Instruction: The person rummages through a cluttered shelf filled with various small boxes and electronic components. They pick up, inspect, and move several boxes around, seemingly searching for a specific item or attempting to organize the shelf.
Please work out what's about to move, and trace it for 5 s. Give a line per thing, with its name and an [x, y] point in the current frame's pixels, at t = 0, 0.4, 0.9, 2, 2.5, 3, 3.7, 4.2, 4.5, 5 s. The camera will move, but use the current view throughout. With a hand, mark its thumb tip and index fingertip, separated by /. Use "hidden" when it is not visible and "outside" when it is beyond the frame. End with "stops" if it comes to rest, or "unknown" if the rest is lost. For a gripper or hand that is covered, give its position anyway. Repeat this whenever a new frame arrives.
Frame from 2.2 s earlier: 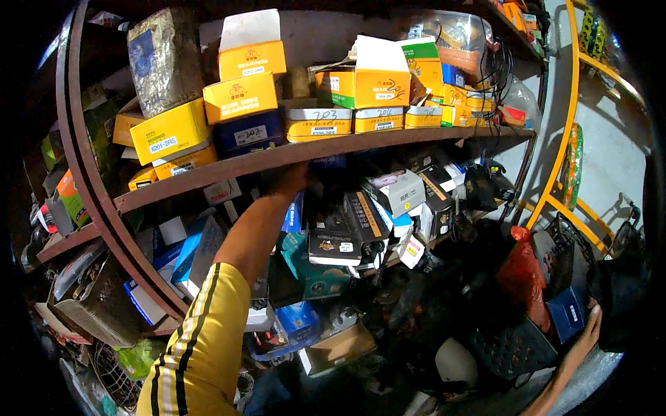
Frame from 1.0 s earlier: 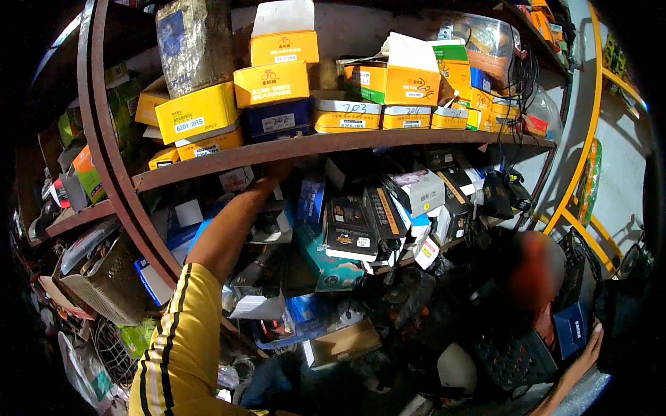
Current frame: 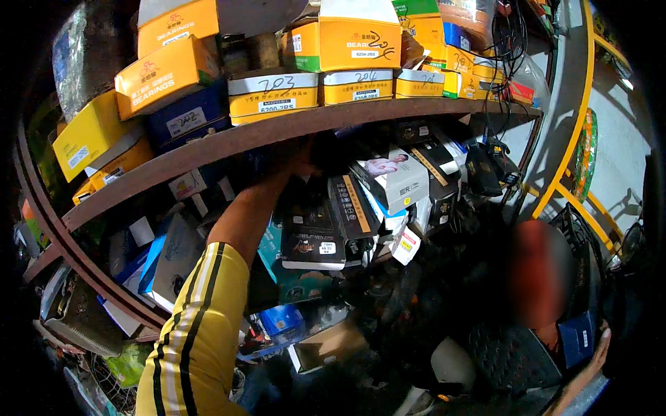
closed black box with orange stripe: [305, 153] [307, 154] [274, 162] [262, 223] [241, 194] [219, 180] hidden hidden hidden hidden
left hand: [320, 169]/[315, 122] [298, 162]/[284, 129] [243, 176]/[214, 159] [180, 221]/[210, 206] [173, 216]/[180, 192] [245, 192]/[216, 162] [256, 145]/[258, 122] [299, 173]/[294, 141] [383, 209]/[376, 152] [388, 213]/[399, 161]
right hand: [605, 340]/[609, 325] [604, 324]/[601, 312] [602, 314]/[599, 305] [601, 312]/[597, 305] [600, 312]/[596, 306] [601, 316]/[596, 310] [601, 320]/[595, 314] stops

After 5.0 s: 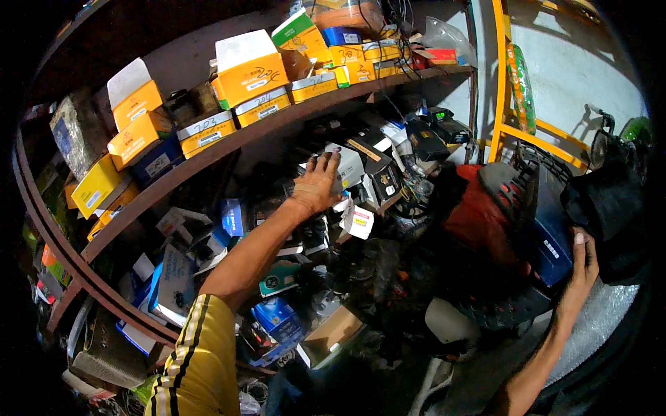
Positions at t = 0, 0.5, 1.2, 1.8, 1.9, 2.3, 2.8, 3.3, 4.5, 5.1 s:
grey box with woman's picture: [341, 164] [313, 145] [269, 177] stops
open-ended black box with orange stripe: [315, 227] [315, 227] [315, 227] [292, 222] [292, 223] [300, 220] [297, 205] [305, 234] [299, 224] [299, 224]
left hand: [340, 200]/[336, 153] [309, 180]/[299, 148] [280, 185]/[280, 169] [310, 217]/[309, 207] [305, 218]/[306, 207] [309, 243]/[315, 209] [294, 201]/[303, 185] [333, 221]/[317, 215] [329, 221]/[331, 192] [338, 202]/[332, 190]
right hand: [581, 235]/[572, 232] [583, 236]/[574, 233] [590, 236]/[583, 230] [590, 233]/[584, 225] [591, 235]/[587, 227] [589, 238]/[586, 227] [589, 235]/[585, 226] [591, 236]/[584, 228] [589, 243]/[584, 234] [591, 244]/[580, 234]

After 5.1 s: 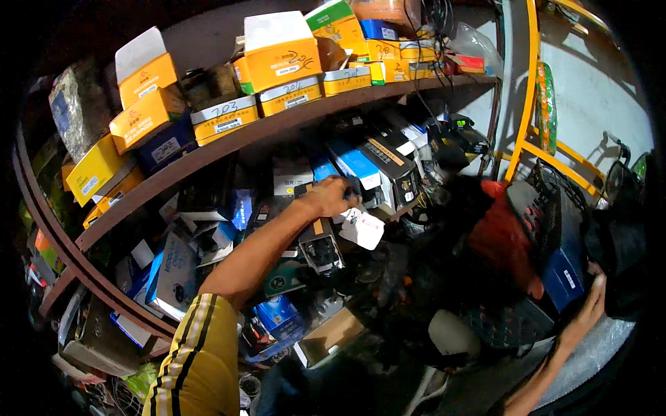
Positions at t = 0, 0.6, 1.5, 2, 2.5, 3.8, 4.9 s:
grey box with woman's picture: [292, 174] [276, 175] [280, 172] hidden hidden hidden hidden
white and blue Beidouxing charger box: [355, 163] [355, 163] [355, 163] [355, 163] [355, 163] [350, 168] [255, 201]
left hand: [358, 204]/[352, 191] [295, 172]/[292, 163] [317, 158]/[316, 151] [310, 143]/[307, 138] [316, 139]/[315, 133] [326, 173]/[342, 146] [244, 216]/[236, 200]
right hand: [601, 279]/[592, 267] [598, 284]/[601, 267] [607, 301]/[612, 284] unknown

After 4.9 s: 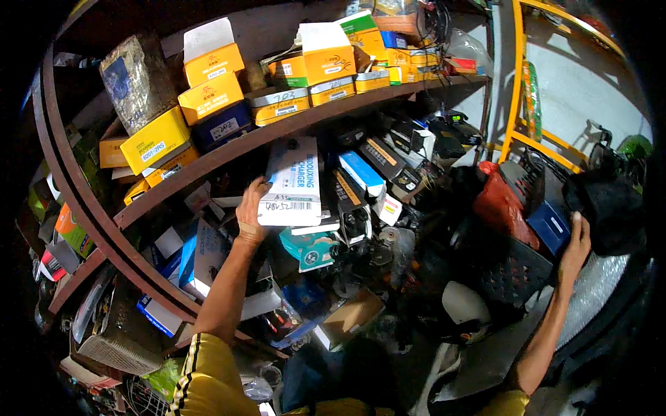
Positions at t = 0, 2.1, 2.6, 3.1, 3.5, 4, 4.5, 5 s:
white and blue Beidouxing charger box: [291, 182] [304, 213] [303, 202] [287, 190] [279, 188] [277, 187] [270, 190] [278, 195]
black charger box with orange stripe: [389, 164] [389, 164] [389, 164] [389, 164] [389, 164] [389, 164] [392, 163] [396, 182]
left hand: [274, 200]/[267, 185] [286, 208]/[273, 182] [285, 205]/[274, 184] [277, 207]/[262, 193] [260, 204]/[252, 192] [268, 212]/[246, 193] [257, 212]/[237, 194] [268, 216]/[248, 197]
right hand: [579, 216]/[575, 215] [598, 223]/[606, 212] [475, 211]/[497, 195] [405, 195]/[430, 170] [401, 197]/[424, 174] [398, 196]/[420, 174] [396, 194]/[416, 171] [402, 220]/[422, 205]

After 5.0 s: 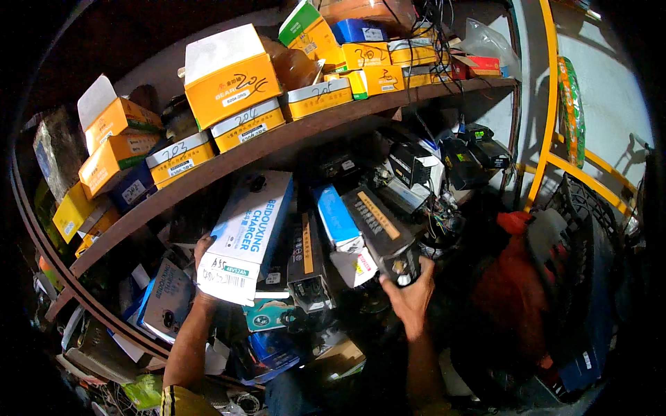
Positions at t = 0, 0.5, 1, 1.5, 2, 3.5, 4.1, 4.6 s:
white and blue Beidouxing charger box: [247, 235] [248, 237] [249, 236] [225, 266] [237, 252] hidden hidden hidden
black charger box with orange stripe: [379, 231] [387, 248] [380, 248] [249, 214] [220, 204] [228, 201] stops
black box with white label: [337, 165] [337, 165] [337, 165] [337, 165] [337, 165] [354, 160] [344, 178] [348, 176]
left hand: [230, 260]/[209, 239] [215, 254]/[217, 237] [221, 262]/[209, 237] [237, 265]/[207, 234] [239, 265]/[205, 234] unknown
right hand: [385, 279]/[415, 259] [384, 304]/[420, 274] [385, 306]/[424, 273] [271, 254]/[252, 221] [254, 222]/[257, 183] [358, 175]/[373, 151] [351, 195]/[359, 165] [351, 194]/[370, 160]

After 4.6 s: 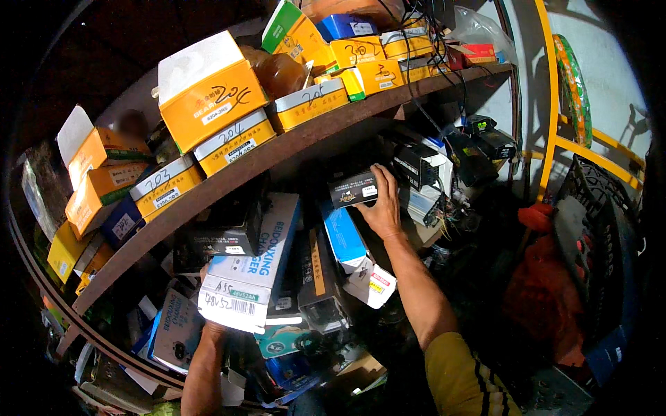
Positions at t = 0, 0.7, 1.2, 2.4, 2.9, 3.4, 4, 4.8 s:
black and white box with open flap: [420, 163] [420, 163] [419, 166] [384, 178] [385, 177] [384, 181] [387, 187] [390, 211]
right hand: [357, 203]/[374, 166] [374, 207]/[376, 169] [416, 180]/[455, 163] [387, 218]/[392, 183] [391, 219]/[395, 182] [389, 218]/[395, 183] [397, 210]/[405, 202] [400, 254]/[401, 252]

